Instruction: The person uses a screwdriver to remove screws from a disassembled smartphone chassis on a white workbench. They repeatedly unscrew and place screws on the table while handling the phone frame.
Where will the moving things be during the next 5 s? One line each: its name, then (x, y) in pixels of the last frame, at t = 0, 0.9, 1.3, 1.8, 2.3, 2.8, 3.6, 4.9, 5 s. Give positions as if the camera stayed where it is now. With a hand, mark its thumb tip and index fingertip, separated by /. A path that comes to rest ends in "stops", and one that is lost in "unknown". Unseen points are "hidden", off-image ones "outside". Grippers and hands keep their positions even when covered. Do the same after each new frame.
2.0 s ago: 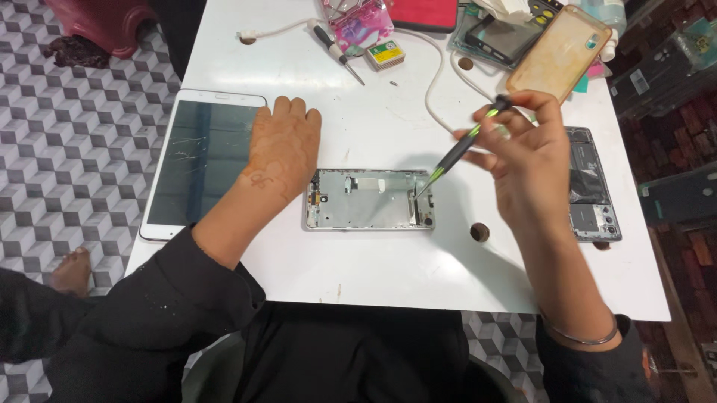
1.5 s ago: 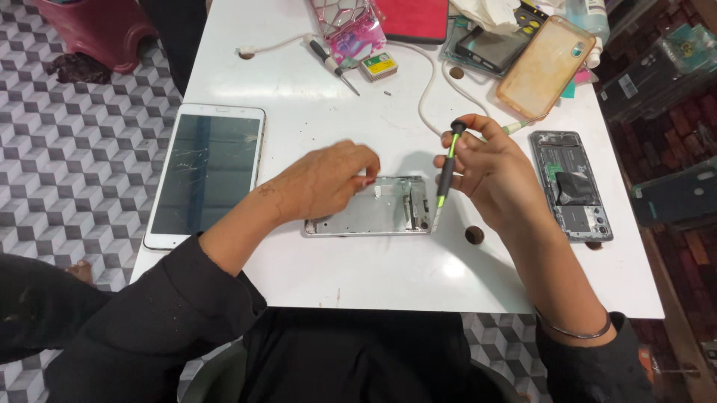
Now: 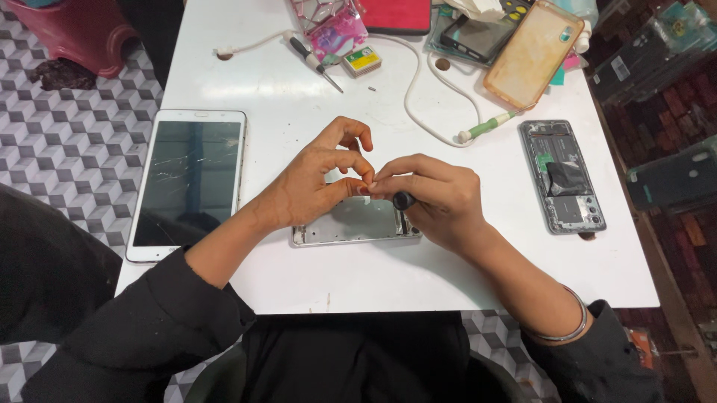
black and green precision screwdriver: (409, 201) (382, 195) (381, 224) (386, 226) (447, 168) (407, 200) (403, 201) (370, 237) (369, 239)
left hand: (366, 197)/(368, 188) (360, 158)/(360, 155) (358, 151)/(346, 155) (352, 134)/(349, 157) (359, 214)/(347, 189) (353, 235)/(352, 203) (352, 236)/(351, 204) (282, 139)/(291, 139) (286, 140)/(291, 141)
right hand: (393, 190)/(379, 185) (382, 210)/(374, 198) (363, 243)/(364, 232) (370, 244)/(360, 238) (438, 156)/(434, 143) (399, 195)/(442, 162) (393, 203)/(432, 167) (361, 252)/(377, 225) (357, 262)/(380, 231)

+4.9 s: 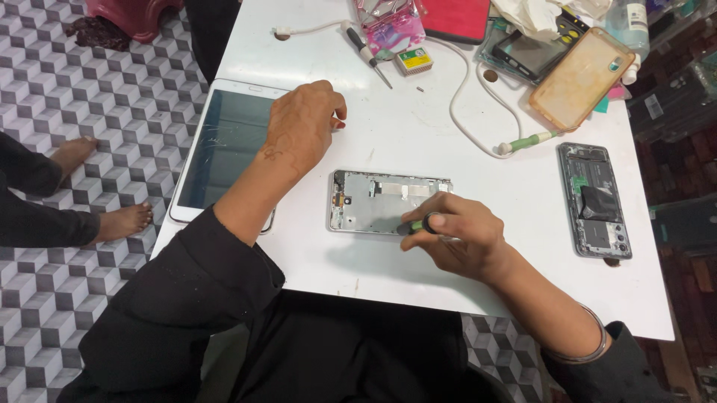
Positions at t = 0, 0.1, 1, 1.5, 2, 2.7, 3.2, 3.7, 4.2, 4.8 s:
black and green precision screwdriver: (418, 226) (418, 227) (411, 233) (422, 225) (421, 221) (425, 218) (417, 213) (412, 217) (416, 218) (463, 183)
left hand: (328, 121)/(337, 121) (331, 122)/(337, 124) (328, 131)/(340, 119) (335, 131)/(358, 107) (362, 113)/(345, 121) (370, 124)/(354, 123) (402, 162)/(397, 161) (405, 182)/(392, 172) (408, 178)/(387, 172) (401, 163)/(401, 162)
right hand: (401, 240)/(433, 213) (398, 249)/(436, 220) (408, 231)/(418, 225) (402, 230)/(435, 209) (406, 234)/(443, 208) (407, 230)/(441, 199) (404, 225)/(433, 194) (396, 238)/(426, 202) (406, 251)/(439, 209) (465, 178)/(496, 135)

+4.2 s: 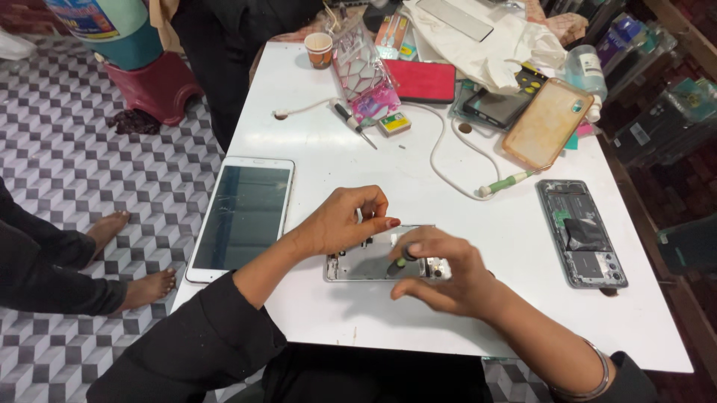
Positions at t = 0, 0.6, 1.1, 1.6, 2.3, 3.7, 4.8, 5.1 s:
black and green precision screwdriver: (400, 262) (440, 226) (435, 240) (424, 251) (410, 201) (390, 245) (371, 268) (372, 265)
left hand: (396, 226)/(376, 222) (388, 212)/(388, 211) (392, 240)/(389, 233) (392, 250)/(393, 240) (363, 256)/(375, 210) (359, 264)/(367, 230) stops
right hand: (396, 293)/(416, 252) (441, 222)/(461, 182) (407, 249)/(407, 226) (405, 247)/(402, 239) (401, 216)/(398, 205) (393, 255)/(391, 245) (383, 276)/(365, 268) (381, 274)/(366, 267)

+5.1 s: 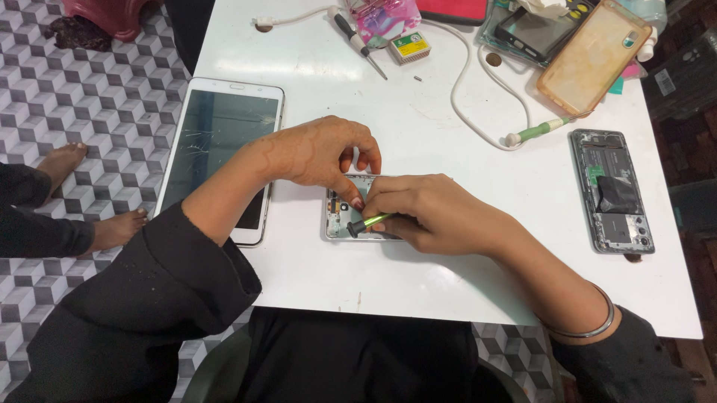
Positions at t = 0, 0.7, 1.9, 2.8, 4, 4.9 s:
black and green precision screwdriver: (375, 221) (375, 212) (408, 179) (396, 188) (389, 213) (388, 217)
left hand: (355, 213)/(367, 177) (353, 210)/(368, 178) (358, 214)/(369, 179) (358, 216)/(367, 176) (345, 101)/(342, 96) (322, 109)/(318, 107)
right hand: (384, 230)/(368, 222) (373, 231)/(371, 215) (395, 191)/(390, 178) (405, 183)/(425, 146) (395, 211)/(401, 186) (382, 224)/(415, 204)

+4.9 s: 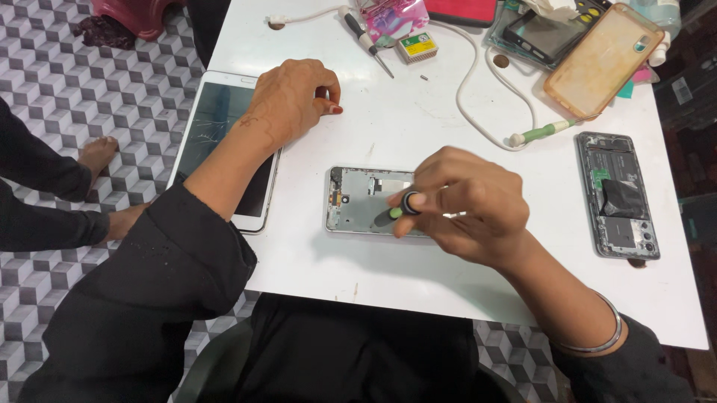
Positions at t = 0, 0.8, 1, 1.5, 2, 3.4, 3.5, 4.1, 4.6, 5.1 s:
black and green precision screwdriver: (395, 213) (398, 209) (401, 208) (391, 205) (386, 208) (443, 175) (442, 177) (431, 189) (438, 177) (437, 165)
left hand: (335, 107)/(330, 105) (330, 101)/(321, 107) (331, 103)/(324, 105) (319, 100)/(323, 94) (349, 101)/(321, 116) (407, 181)/(399, 174) (407, 183)/(397, 176) (402, 191)/(392, 188) (403, 172)/(406, 172) (407, 163)/(406, 165)
right hand: (389, 220)/(422, 200) (415, 196)/(426, 197) (403, 221)/(430, 194) (413, 219)/(416, 194) (394, 225)/(414, 198) (413, 174)/(412, 158) (413, 174)/(412, 160) (426, 192)/(412, 173) (428, 179)/(423, 161) (426, 172)/(423, 156)

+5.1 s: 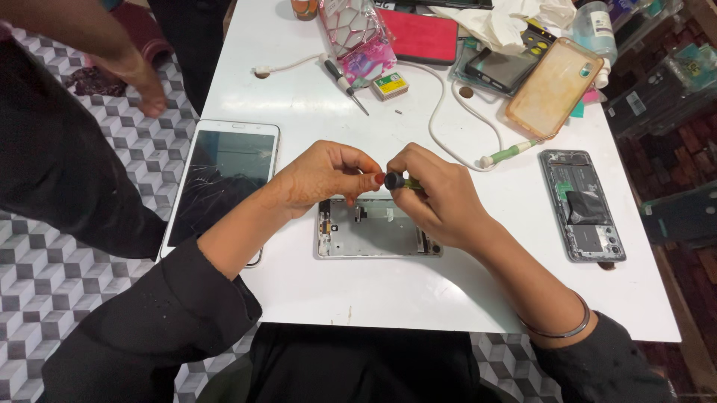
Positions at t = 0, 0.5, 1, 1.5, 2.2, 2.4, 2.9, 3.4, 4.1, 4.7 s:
black and green precision screwdriver: (408, 182) (414, 178) (425, 167) (423, 165) (424, 166) (428, 168) (434, 169) (436, 167) (419, 186) (416, 182)
left hand: (382, 183)/(382, 184) (380, 182)/(381, 183) (378, 181)/(382, 180) (383, 175)/(384, 162) (382, 164)/(387, 160) (380, 170)/(384, 163) (389, 179)/(390, 170) (385, 167)/(383, 165) (366, 131)/(363, 131) (364, 128)/(361, 130)
right hand: (398, 189)/(394, 175) (402, 182)/(393, 173) (407, 172)/(398, 176) (407, 167)/(402, 173) (400, 164)/(398, 170) (397, 177)/(396, 172) (398, 180)/(400, 180) (401, 174)/(402, 166) (398, 192)/(391, 180) (390, 188)/(385, 182)

